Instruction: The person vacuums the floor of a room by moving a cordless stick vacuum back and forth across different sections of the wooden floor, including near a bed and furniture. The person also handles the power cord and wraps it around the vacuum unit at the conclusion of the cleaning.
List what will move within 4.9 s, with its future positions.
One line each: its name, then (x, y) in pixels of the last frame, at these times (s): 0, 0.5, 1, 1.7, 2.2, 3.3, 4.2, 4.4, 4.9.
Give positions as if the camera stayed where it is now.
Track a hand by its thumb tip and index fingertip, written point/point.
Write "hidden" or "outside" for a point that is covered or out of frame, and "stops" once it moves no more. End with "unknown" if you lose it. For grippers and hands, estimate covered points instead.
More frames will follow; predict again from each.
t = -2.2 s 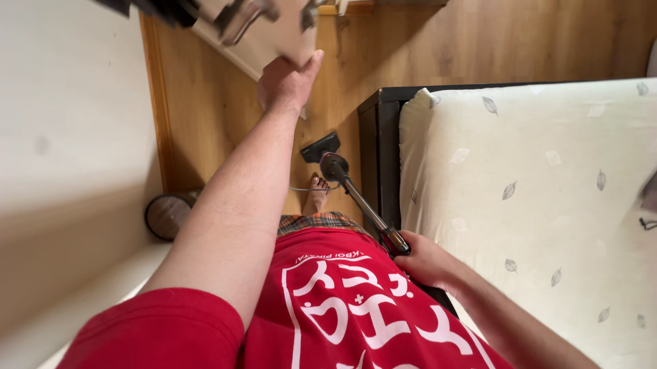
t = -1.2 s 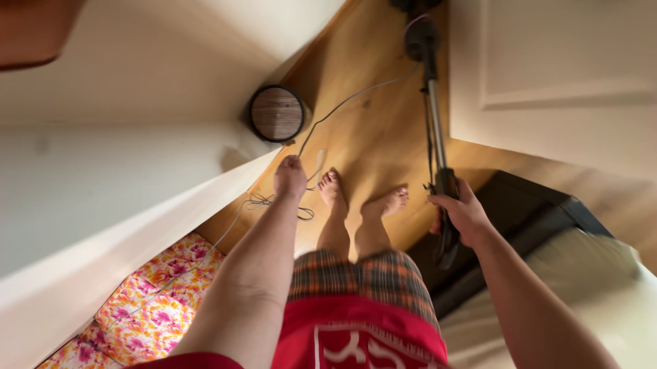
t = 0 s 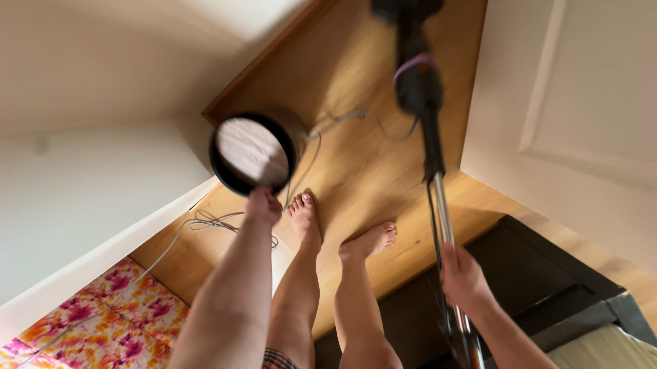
black stick vacuum: (431, 149) (328, 209) (391, 219) (409, 257) (394, 192) (500, 363) outside outside outside
white panel door with metal handle: (575, 113) (575, 113) (575, 113) (575, 113) (575, 113) (575, 113) outside outside hidden
round black bin with wood-look lid: (256, 153) (265, 238) (267, 192) (234, 112) (241, 123) stops
gray power cord: (289, 190) (287, 299) (236, 249) (289, 167) (280, 185) outside outside outside outside
left hand: (269, 190)/(262, 195) (268, 275)/(262, 278) (282, 228)/(280, 228) (253, 153)/(251, 145) (263, 174)/(267, 179) outside/(455, 352) unknown
right hand: (447, 246)/(444, 267) (398, 299)/(412, 318) (472, 313)/(481, 328) (450, 326)/(451, 332) (437, 348)/(433, 351) outside outside outside outside

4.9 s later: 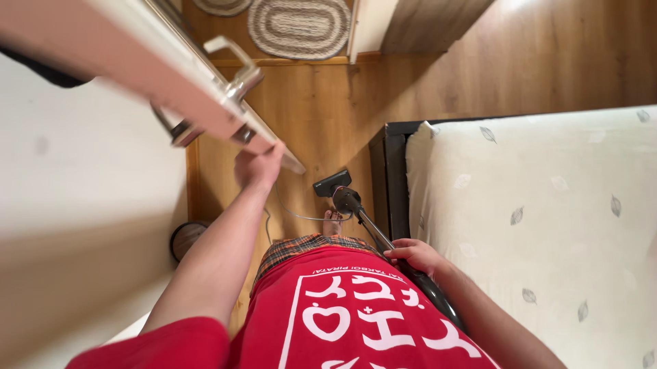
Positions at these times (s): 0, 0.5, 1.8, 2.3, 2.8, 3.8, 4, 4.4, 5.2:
black stick vacuum: (362, 216) (339, 187) (230, 129) (253, 241) outside outside outside outside outside
white panel door with metal handle: (180, 82) (117, 137) (163, 192) stops
gray power cord: (282, 210) (222, 222) (141, 256) (225, 319) outside outside stops
left hand: (278, 142)/(266, 146) (180, 211)/(176, 216) (129, 240)/(128, 250) (267, 298)/(259, 295) outside outside outside outside outside
right hand: (388, 251)/(388, 246) (378, 225)/(373, 213) (253, 151)/(256, 151) (270, 254)/(273, 256) (261, 366)/(263, 368) outside outside outside outside

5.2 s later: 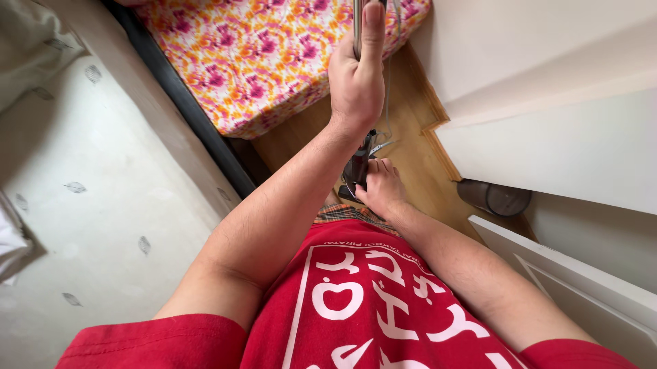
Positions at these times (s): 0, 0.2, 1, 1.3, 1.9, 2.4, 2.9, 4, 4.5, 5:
black stick vacuum: (361, 128) (311, 90) outside outside outside outside outside outside (238, 26) (297, 271)
gray power cord: (383, 141) (383, 141) (379, 38) outside outside outside outside outside outside (312, 198)
left hand: (368, 19)/(367, 62) (303, 7)/(313, 59) outside outside outside outside outside outside (231, 21)/(262, 52) (301, 289)/(327, 268)
right hand: (358, 188)/(367, 169) (345, 180)/(351, 153) (386, 37)/(391, 44) outside outside outside outside outside (334, 111)/(321, 119) (379, 235)/(385, 225)

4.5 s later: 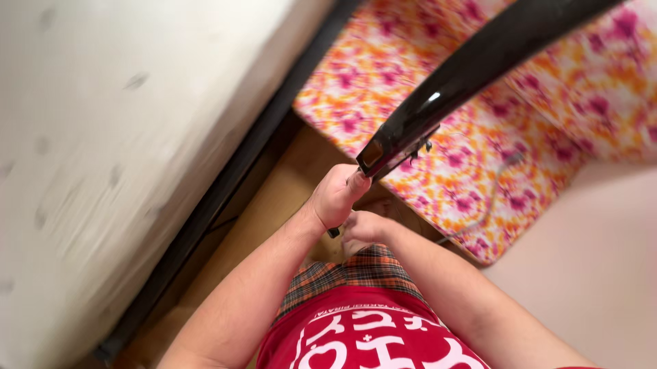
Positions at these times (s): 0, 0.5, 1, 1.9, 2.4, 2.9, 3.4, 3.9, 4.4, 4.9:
black stick vacuum: (368, 169) (113, 360) outside outside outside outside outside outside outside outside
gray power cord: (477, 220) (229, 284) outside (204, 277) outside (133, 301) (154, 245) outside (150, 280) (154, 236)
left hand: (363, 174)/(356, 192) outside outside outside outside outside outside outside outside outside
right hand: (348, 235)/(338, 220) (224, 356)/(237, 356) outside (221, 327)/(210, 322) outside (81, 272)/(80, 274) (205, 289)/(209, 281) outside (139, 313)/(133, 304) (206, 308)/(207, 303)

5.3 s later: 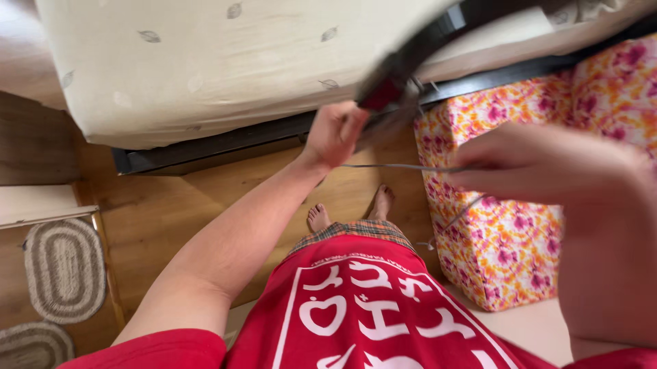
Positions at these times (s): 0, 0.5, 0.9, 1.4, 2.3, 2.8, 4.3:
black stick vacuum: (370, 113) (402, 95) (336, 80) (381, 93) (382, 90) (342, 98) (209, 99)
gray power cord: (416, 167) (423, 104) (354, 75) (401, 100) (394, 82) (356, 85) (220, 94)
left hand: (363, 105)/(355, 129) (404, 57)/(379, 113) (329, 29)/(329, 74) (381, 79)/(363, 108) (368, 76)/(383, 99) (325, 90)/(340, 107) (214, 78)/(217, 104)
right hand: (451, 188)/(467, 190) (396, 145)/(399, 134) (358, 161)/(364, 163) (535, 54)/(525, 48) (421, 99)/(402, 96) (362, 113)/(350, 107) (365, 133)/(373, 138)

